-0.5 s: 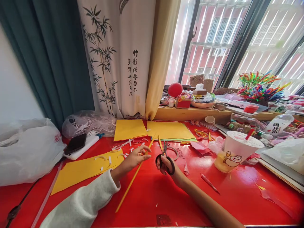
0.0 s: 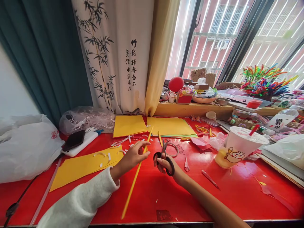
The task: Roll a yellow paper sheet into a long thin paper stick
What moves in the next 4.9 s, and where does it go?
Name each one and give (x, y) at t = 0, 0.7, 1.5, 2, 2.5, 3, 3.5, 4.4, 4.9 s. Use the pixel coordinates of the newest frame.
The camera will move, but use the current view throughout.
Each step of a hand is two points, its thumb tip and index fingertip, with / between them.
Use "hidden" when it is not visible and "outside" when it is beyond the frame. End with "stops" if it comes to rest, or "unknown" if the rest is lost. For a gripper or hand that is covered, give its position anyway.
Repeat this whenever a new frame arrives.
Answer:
long thin yellow paper strip: (137, 172) (148, 177) (152, 179) (142, 161) (142, 163) (141, 166) (143, 165) (145, 146) (162, 151)
black-handled scissors: (164, 159) (162, 157) (162, 158) (164, 157) (168, 152) (168, 152) (168, 155) (158, 165) (154, 165)
left hand: (150, 152)/(150, 145) (155, 165)/(158, 152) (155, 162)/(154, 155) (151, 152)/(150, 145) (153, 164)/(155, 156) (146, 154)/(147, 155) (145, 168)/(143, 161) (145, 145)/(143, 153) (155, 160)/(152, 163)
right hand: (156, 159)/(156, 164) (154, 162)/(156, 159) (156, 164)/(158, 161) (155, 160)/(158, 160) (161, 152)/(161, 156) (160, 151)/(162, 156) (159, 157)/(161, 152) (160, 174)/(159, 157) (170, 145)/(167, 147)

